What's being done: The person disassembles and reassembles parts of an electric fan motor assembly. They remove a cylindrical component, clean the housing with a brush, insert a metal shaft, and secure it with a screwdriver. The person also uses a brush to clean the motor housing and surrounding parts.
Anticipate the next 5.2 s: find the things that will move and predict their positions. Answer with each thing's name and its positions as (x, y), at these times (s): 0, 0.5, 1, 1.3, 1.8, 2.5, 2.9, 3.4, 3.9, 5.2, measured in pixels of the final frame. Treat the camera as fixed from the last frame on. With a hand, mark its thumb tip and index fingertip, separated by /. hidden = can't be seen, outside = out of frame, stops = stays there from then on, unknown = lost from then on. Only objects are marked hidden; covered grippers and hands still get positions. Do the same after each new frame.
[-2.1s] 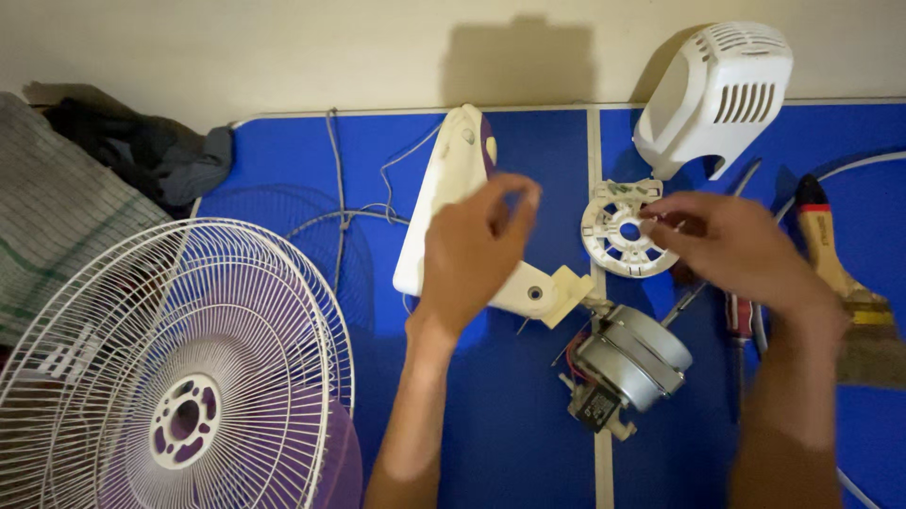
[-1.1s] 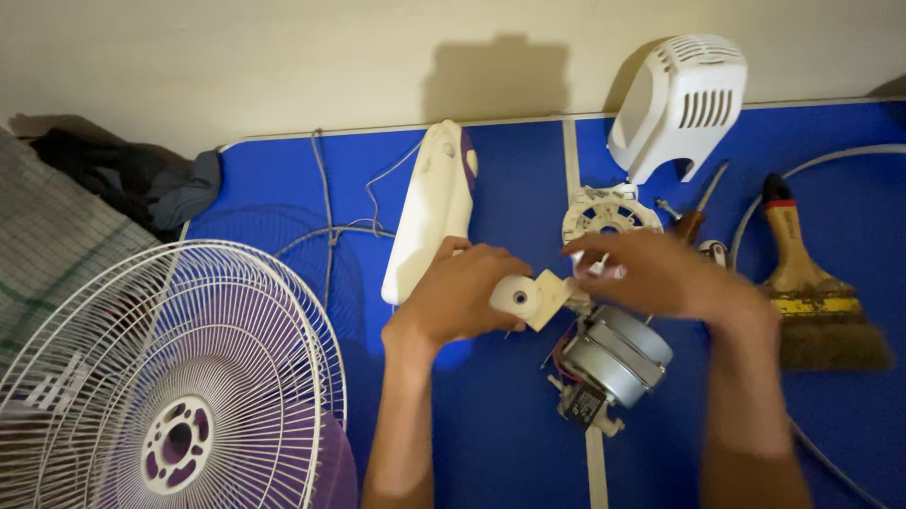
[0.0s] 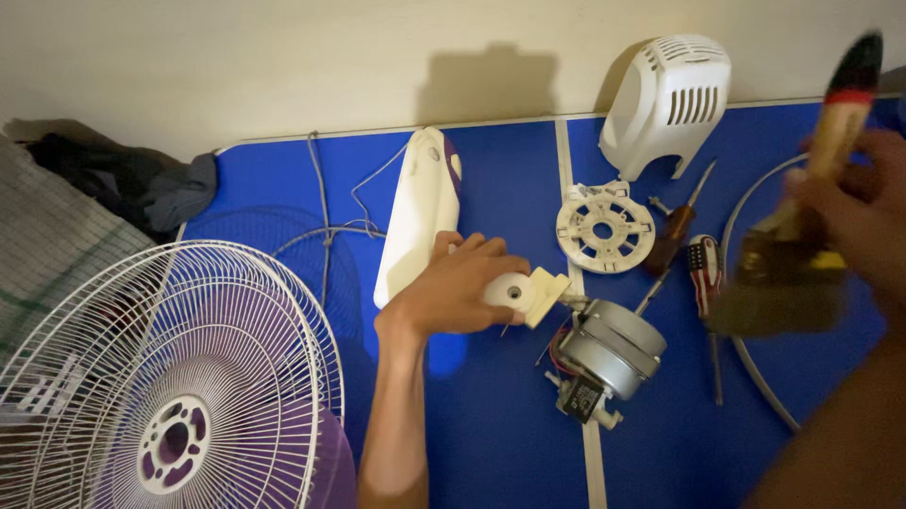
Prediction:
wooden-handled paintbrush: (807, 212) (624, 238) (647, 291) (599, 254) (589, 263) (583, 213) (572, 248) (608, 261) (608, 252) (613, 233)
left hand: (518, 324)/(526, 278) (518, 326)/(522, 278) (517, 326)/(521, 277) (518, 328)/(520, 280) (518, 330)/(521, 281) (518, 332)/(522, 282) (520, 331)/(524, 282) (516, 323)/(523, 274) (521, 328)/(523, 274) (519, 353)/(522, 266)
right hand: (793, 178)/(820, 153) (598, 230)/(612, 177) (605, 313)/(636, 269) (571, 274)/(603, 239) (563, 293)/(602, 270) (576, 217)/(571, 193) (553, 257)/(556, 244) (579, 267)/(587, 238) (586, 273)/(585, 251) (585, 265)/(582, 252)

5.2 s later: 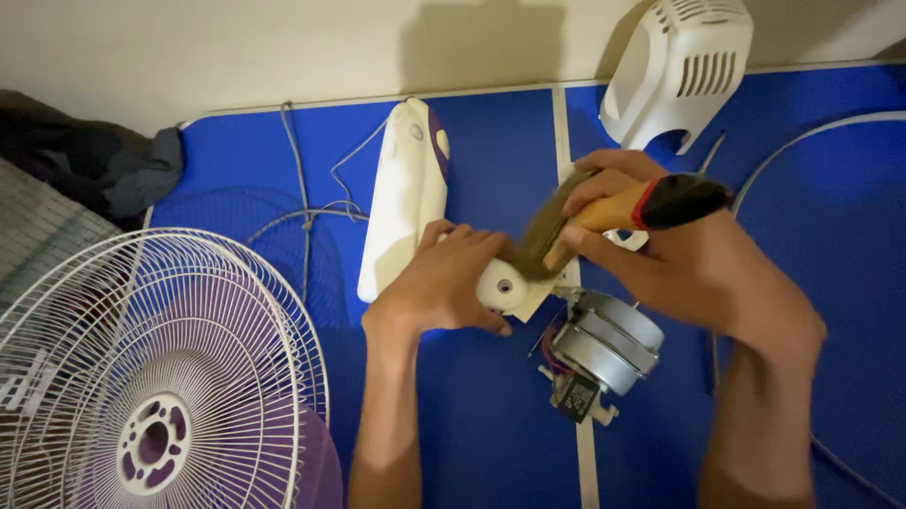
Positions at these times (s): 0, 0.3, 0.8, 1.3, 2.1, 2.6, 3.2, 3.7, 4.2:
wooden-handled paintbrush: (597, 218) (596, 214) (613, 228) (636, 245) (667, 358) (631, 346) (624, 372) (643, 370) (638, 360)
white and purple fan stand housing: (405, 201) (409, 200) (404, 200) (399, 198) (415, 220) (400, 227) (409, 215) (418, 195) (434, 187)
left hand: (505, 336)/(509, 245) (513, 323)/(518, 247) (512, 313)/(513, 264) (511, 309)/(506, 266) (524, 311)/(511, 266) (499, 320)/(489, 319) (506, 277)/(496, 264) (499, 239)/(488, 245) (507, 227)/(481, 250)
right hand: (571, 248)/(568, 234) (562, 243)/(563, 224) (571, 233)/(567, 225) (620, 244)/(626, 246) (630, 334)/(629, 318) (614, 345)/(619, 312) (605, 375)/(614, 336) (638, 365)/(647, 331) (639, 358)/(647, 326)

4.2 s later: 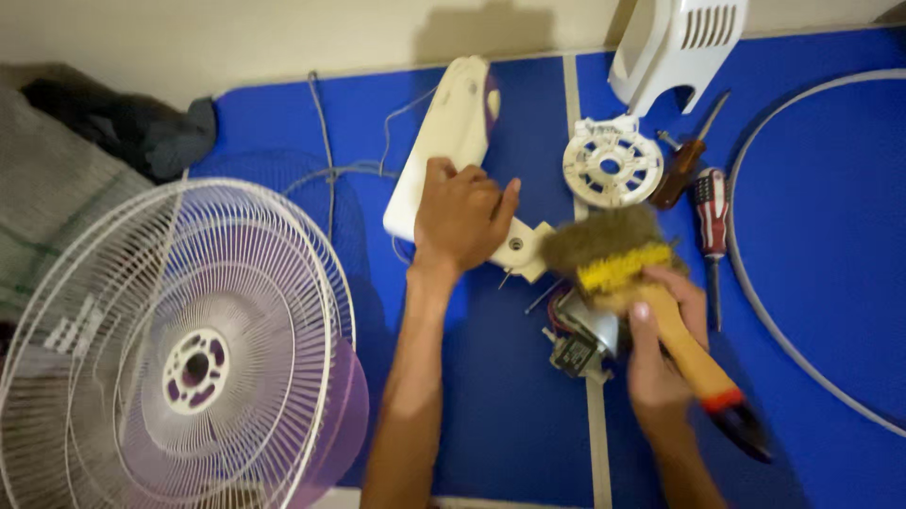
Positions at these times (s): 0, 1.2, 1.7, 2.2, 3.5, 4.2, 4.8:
wooden-handled paintbrush: (644, 304) (638, 282) (635, 293) (631, 285) (636, 291) (628, 293) (605, 262)
white and purple fan stand housing: (446, 146) (487, 180) (487, 184) (478, 175) (499, 174) (492, 174) (453, 161)
left hand: (518, 181)/(492, 207) (488, 282)/(490, 234) (486, 287)/(488, 290) (475, 253)/(471, 239) (483, 254)/(467, 227) (483, 256)/(396, 225) (464, 236)/(376, 210)
right hand: (645, 301)/(654, 272) (619, 277)/(627, 256) (623, 286)/(631, 265) (623, 283)/(629, 274) (618, 290)/(629, 266) (617, 288)/(626, 271) (590, 260)/(593, 241)

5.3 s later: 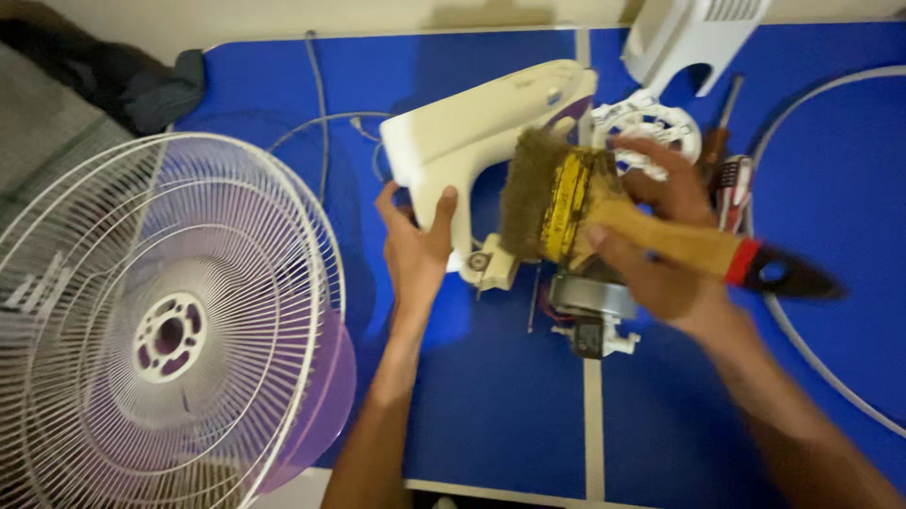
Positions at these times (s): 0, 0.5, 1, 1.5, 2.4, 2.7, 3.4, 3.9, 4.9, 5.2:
wooden-handled paintbrush: (630, 229) (573, 165) (620, 129) (580, 176) (588, 172) (566, 176) (556, 202) (502, 167) (553, 160) (554, 159)
white and purple fan stand housing: (474, 130) (487, 123) (478, 126) (483, 123) (495, 115) (497, 123) (496, 117) (505, 113) (486, 120) (486, 120)
small metal torsion spring: (478, 262) (478, 262) (478, 262) (478, 262) (478, 262) (478, 262) (478, 262) (478, 262) (466, 237) (468, 234)
left hand: (454, 195)/(392, 180) (480, 222)/(465, 182) (503, 301)/(498, 218) (508, 303)/(483, 200) (506, 294)/(486, 198) (501, 297)/(481, 214) (496, 291)/(456, 186) (499, 285)/(454, 188) (478, 285)/(473, 251) (476, 283)/(470, 264)
right hand: (589, 228)/(614, 155) (538, 193)/(531, 160) (596, 139)/(600, 93) (549, 203)/(536, 160) (557, 194)/(539, 136) (532, 213)/(502, 170) (533, 213)/(507, 185) (493, 199)/(526, 184) (541, 202)/(535, 175) (554, 204)/(585, 191)

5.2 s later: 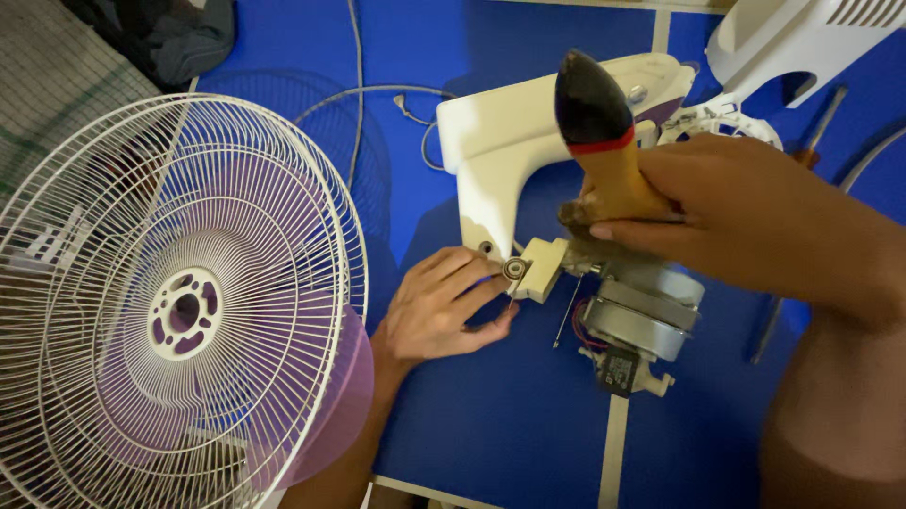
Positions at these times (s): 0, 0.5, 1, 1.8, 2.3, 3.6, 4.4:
wooden-handled paintbrush: (614, 181) (626, 189) (641, 191) (628, 203) (689, 170) (851, 357) (830, 348)
silver fan motor with plastic pivot bracket: (641, 312) (641, 312) (641, 312) (641, 312) (641, 312) (641, 312) (624, 317)
small metal torsion spring: (515, 269) (515, 268) (517, 274) (516, 269) (495, 241) (478, 271) (492, 275)
left hand: (508, 306)/(505, 286) (506, 289)/(499, 283) (519, 316)/(531, 284) (510, 305)/(509, 289) (470, 249)/(471, 235) (465, 245)/(473, 228) (478, 267)/(484, 250)
right hand: (609, 233)/(645, 220) (597, 241)/(617, 218) (615, 247)/(609, 204) (618, 256)/(651, 226) (667, 222)/(686, 187) (799, 299)/(819, 274) (608, 367)/(586, 306)

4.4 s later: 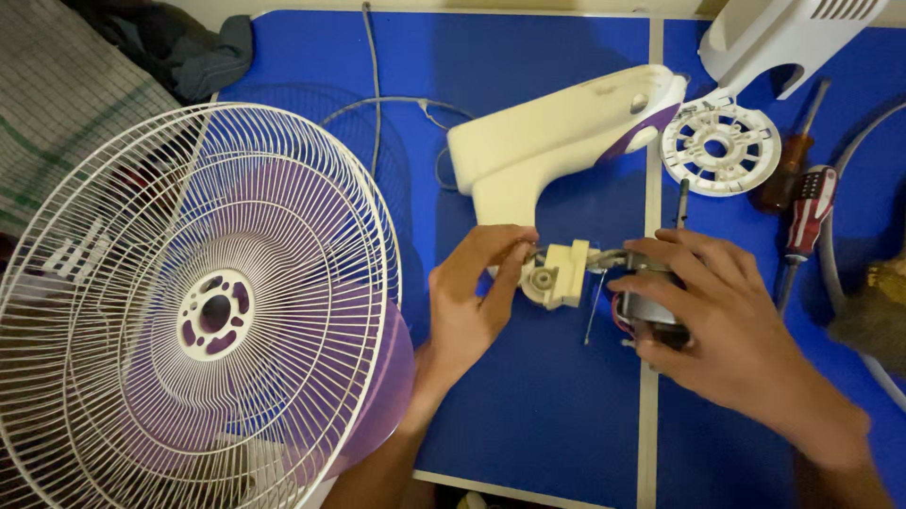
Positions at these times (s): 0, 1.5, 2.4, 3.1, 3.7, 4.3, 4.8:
small metal torsion spring: (534, 254) (542, 288) (550, 297) (552, 301) (555, 301) (552, 300) (548, 290)
left hand: (519, 249)/(524, 232) (526, 261)/(526, 252) (549, 286)/(536, 287) (551, 288)/(548, 285) (551, 289)/(546, 299) (548, 285)/(548, 283) (538, 309)/(554, 268)
right hand: (642, 342)/(619, 284) (564, 337)/(575, 332) (551, 321)/(568, 326) (554, 322)/(568, 333) (559, 331)/(573, 344) (556, 337)/(571, 353) (562, 331)/(567, 339)

